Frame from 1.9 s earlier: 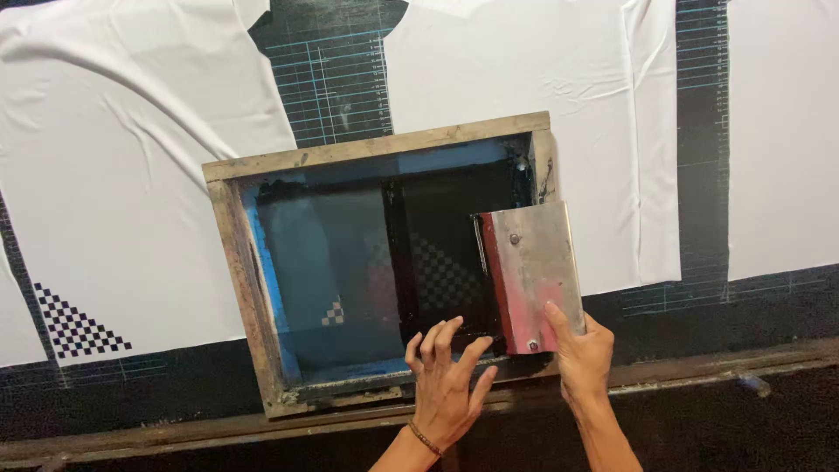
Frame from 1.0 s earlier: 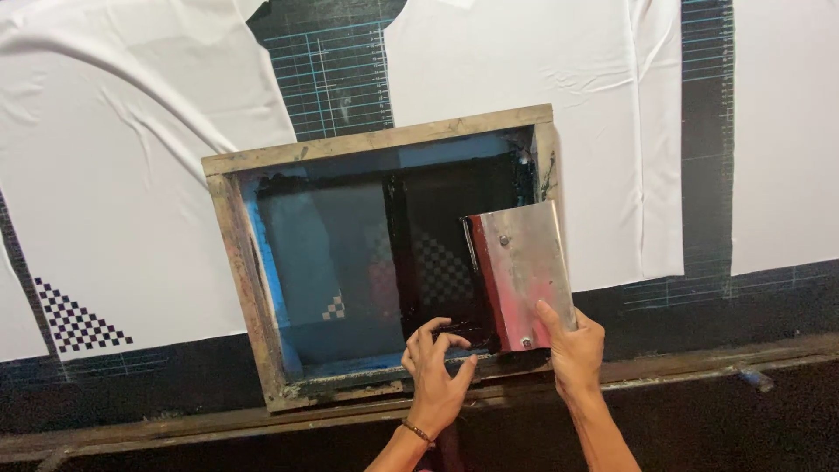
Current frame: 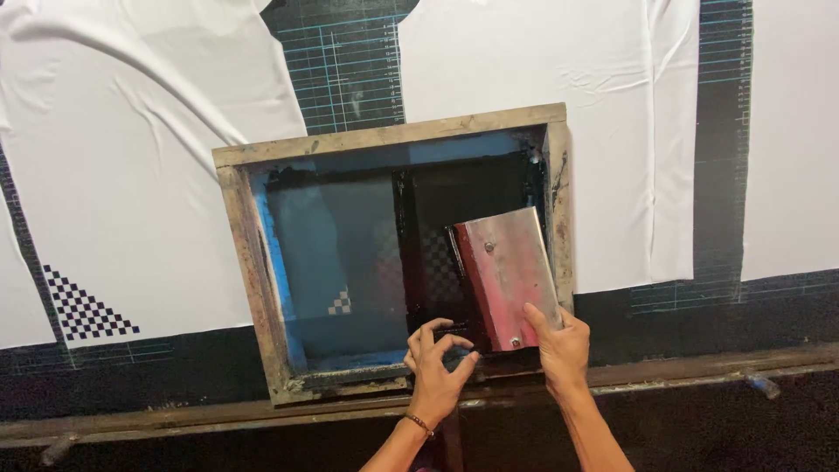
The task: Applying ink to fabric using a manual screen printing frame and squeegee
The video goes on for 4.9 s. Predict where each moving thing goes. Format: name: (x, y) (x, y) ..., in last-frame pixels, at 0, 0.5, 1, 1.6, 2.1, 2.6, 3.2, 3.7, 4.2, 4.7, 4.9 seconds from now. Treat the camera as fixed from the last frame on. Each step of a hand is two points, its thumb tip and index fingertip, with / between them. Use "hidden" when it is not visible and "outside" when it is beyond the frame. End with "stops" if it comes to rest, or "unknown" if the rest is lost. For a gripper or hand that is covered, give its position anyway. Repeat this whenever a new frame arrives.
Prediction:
metal squeegee with red blade: (506, 279) (507, 282) (493, 293) (489, 310) (488, 309) (488, 309) (487, 307) (488, 308) (487, 308) (486, 311) (481, 312)
left hand: (477, 353)/(474, 355) (465, 361)/(459, 356) (420, 366)/(425, 355) (422, 375)/(407, 343) (420, 375)/(396, 342) (409, 372)/(398, 361) (419, 362)/(408, 358) (409, 363)/(405, 360) (409, 363)/(406, 357) (409, 364)/(414, 353) (412, 365)/(418, 351)
right hand: (526, 306)/(531, 321) (530, 308)/(538, 326) (517, 318)/(530, 322) (511, 325)/(521, 326) (512, 324)/(520, 327) (511, 325)/(522, 326) (513, 325)/(522, 325) (514, 327)/(524, 323) (512, 327)/(522, 322) (511, 327)/(517, 322) (505, 328)/(514, 329)

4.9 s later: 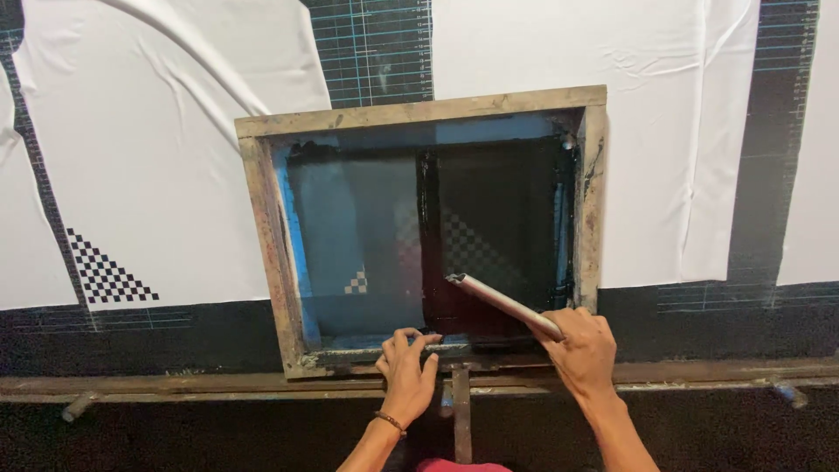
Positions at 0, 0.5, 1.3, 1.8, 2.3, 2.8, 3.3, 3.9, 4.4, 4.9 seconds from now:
metal squeegee with red blade: (507, 307) (517, 295) (526, 296) (448, 341) (452, 338) (476, 333) (509, 318) (530, 306) (545, 302) (546, 298)
left hand: (432, 356)/(439, 341) (417, 359)/(425, 345) (394, 357)/(387, 328) (369, 369)/(356, 333) (352, 368)/(342, 335) (349, 363)/(337, 328) (373, 359)/(347, 330) (380, 351)/(350, 320) (365, 346)/(353, 323) (354, 391)/(340, 381)
right hand: (532, 325)/(541, 327) (540, 315)/(549, 318) (549, 319)/(558, 319) (478, 352)/(482, 343) (477, 352)/(480, 347) (499, 355)/(505, 352) (536, 342)/(538, 337) (552, 329)/(562, 327) (568, 325)/(575, 327) (568, 319)/(579, 319)

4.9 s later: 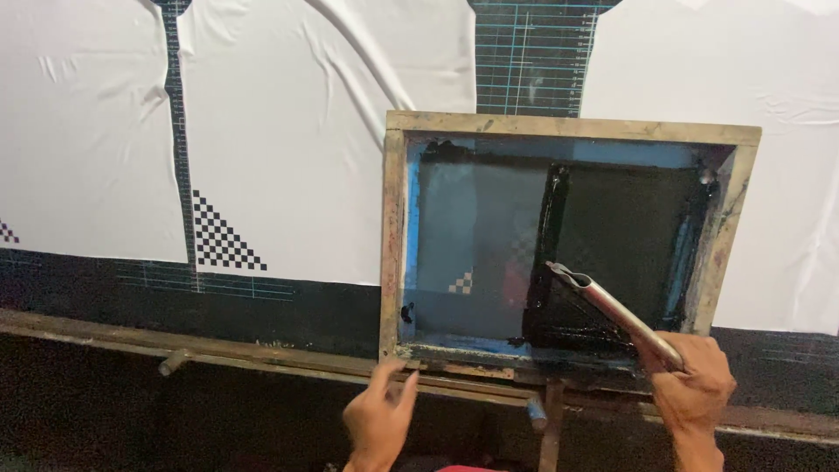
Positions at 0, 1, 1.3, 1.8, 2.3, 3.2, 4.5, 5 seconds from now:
metal squeegee with red blade: (616, 316) (624, 327) (622, 337) (567, 343) (570, 321) (546, 323) (546, 364) (555, 367)
left hand: (415, 378)/(402, 366) (415, 388)/(407, 373) (494, 364)/(478, 358) (539, 347)/(551, 329) (532, 334)/(546, 311) (511, 342)/(525, 317) (474, 345)/(471, 321) (481, 355)/(449, 317)
right hand: (640, 341)/(649, 341) (648, 353)/(656, 354) (653, 365)/(656, 359) (622, 354)/(606, 342) (621, 321)/(613, 317) (600, 328)/(584, 323) (592, 354)/(600, 339) (621, 334)/(622, 329)

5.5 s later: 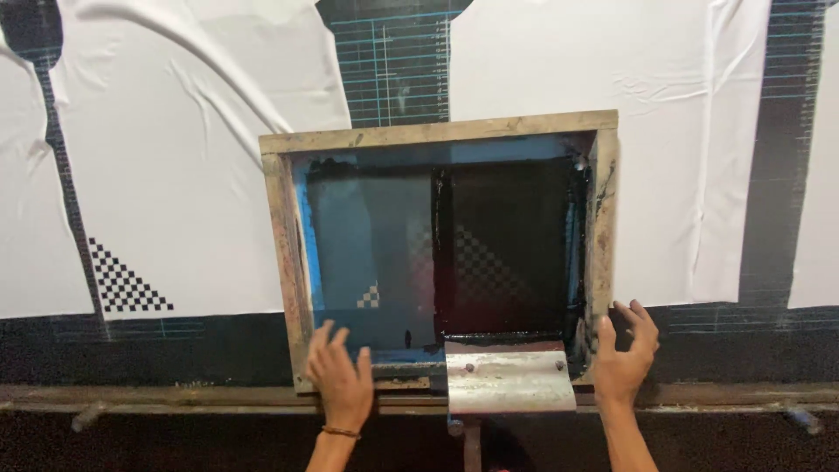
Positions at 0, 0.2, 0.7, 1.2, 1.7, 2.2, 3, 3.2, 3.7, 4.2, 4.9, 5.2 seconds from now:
wooden screen printing frame: (443, 254) (443, 254) (442, 260) (433, 259) (428, 258) (436, 249) (459, 268) (455, 265) (464, 268) stops
metal squeegee with red blade: (509, 376) (509, 376) (512, 382) (509, 379) (511, 384) (516, 376) (525, 393) stops
left hand: (364, 350)/(348, 332) (335, 340)/(310, 330) (307, 331)/(288, 327) (296, 330)/(280, 326) (290, 327)/(274, 323) (292, 324)/(279, 318) (315, 346)/(305, 330) (314, 350)/(303, 333) (319, 343)/(306, 331) (457, 369)/(458, 342) (477, 366)/(461, 368) (460, 359)/(440, 373)
right hand: (608, 320)/(619, 304) (613, 318)/(620, 302) (627, 329)/(615, 310) (626, 322)/(604, 308) (627, 324)/(603, 309) (633, 315)/(609, 298) (651, 353)/(624, 335) (650, 351)/(625, 331) (642, 343)/(625, 334) (522, 355)/(527, 321) (510, 354)/(508, 325) (537, 358)/(537, 330)

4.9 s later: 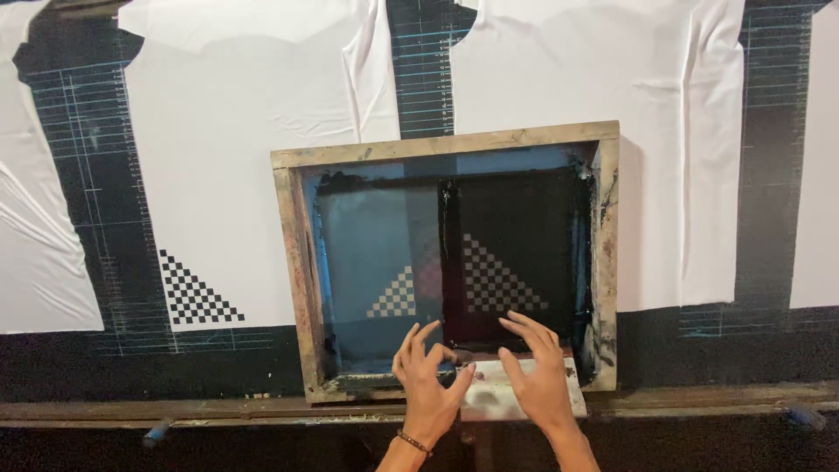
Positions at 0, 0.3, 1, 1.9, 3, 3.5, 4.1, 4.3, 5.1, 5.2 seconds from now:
wooden screen printing frame: (450, 262) (450, 262) (450, 262) (455, 275) (453, 260) (446, 261) (445, 262) (439, 263) (432, 265) (432, 265)
metal squeegee with red blade: (522, 385) (522, 385) (522, 385) (514, 393) (520, 384) (513, 382) (516, 386) (513, 388) (497, 386) (495, 387)
left hand: (472, 362)/(457, 366) (457, 358)/(437, 372) (412, 352)/(398, 335) (336, 338)/(318, 328) (313, 336)/(303, 321) (313, 342)/(305, 330) (312, 338)/(301, 329) (312, 340)/(283, 328) (447, 416)/(458, 380) (449, 414)/(452, 379)
right hand: (503, 349)/(501, 322) (530, 352)/(530, 326) (586, 357)/(594, 334) (627, 332)/(623, 311) (641, 344)/(622, 321) (633, 340)/(613, 319) (616, 341)/(603, 325) (604, 338)/(596, 320) (563, 400)/(532, 379) (557, 406)/(529, 379)

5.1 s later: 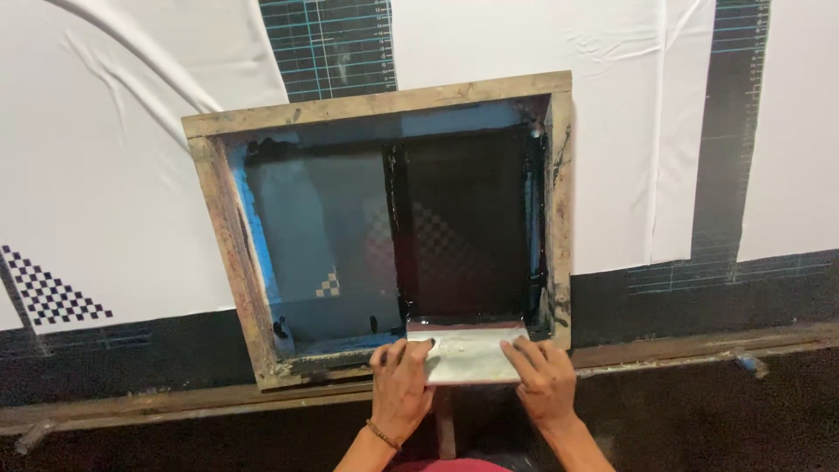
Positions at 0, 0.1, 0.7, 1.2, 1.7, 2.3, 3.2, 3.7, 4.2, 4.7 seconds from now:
wooden screen printing frame: (396, 232) (396, 232) (396, 232) (396, 232) (396, 232) (396, 232) (391, 236) (387, 238) (400, 210) (406, 197)
metal squeegee with red blade: (468, 354) (466, 354) (470, 336) (479, 214) (471, 302) (474, 344) (479, 356) (484, 356) (495, 346) (494, 334)
left hand: (422, 382)/(430, 348) (424, 380)/(425, 347) (433, 364)/(432, 330) (421, 234)/(425, 190) (421, 330)/(431, 295) (435, 371)/(442, 336) (265, 322)/(241, 319) (251, 338)/(229, 333) (253, 324)/(238, 319) (256, 314)/(241, 309)
right hand: (536, 361)/(505, 343) (530, 367)/(503, 343) (535, 333)/(509, 323) (519, 211)/(514, 211) (536, 292)/(509, 289) (543, 345)/(512, 333) (577, 298)/(569, 289) (594, 291)/(578, 283) (613, 287)/(593, 273) (607, 280)/(586, 267)

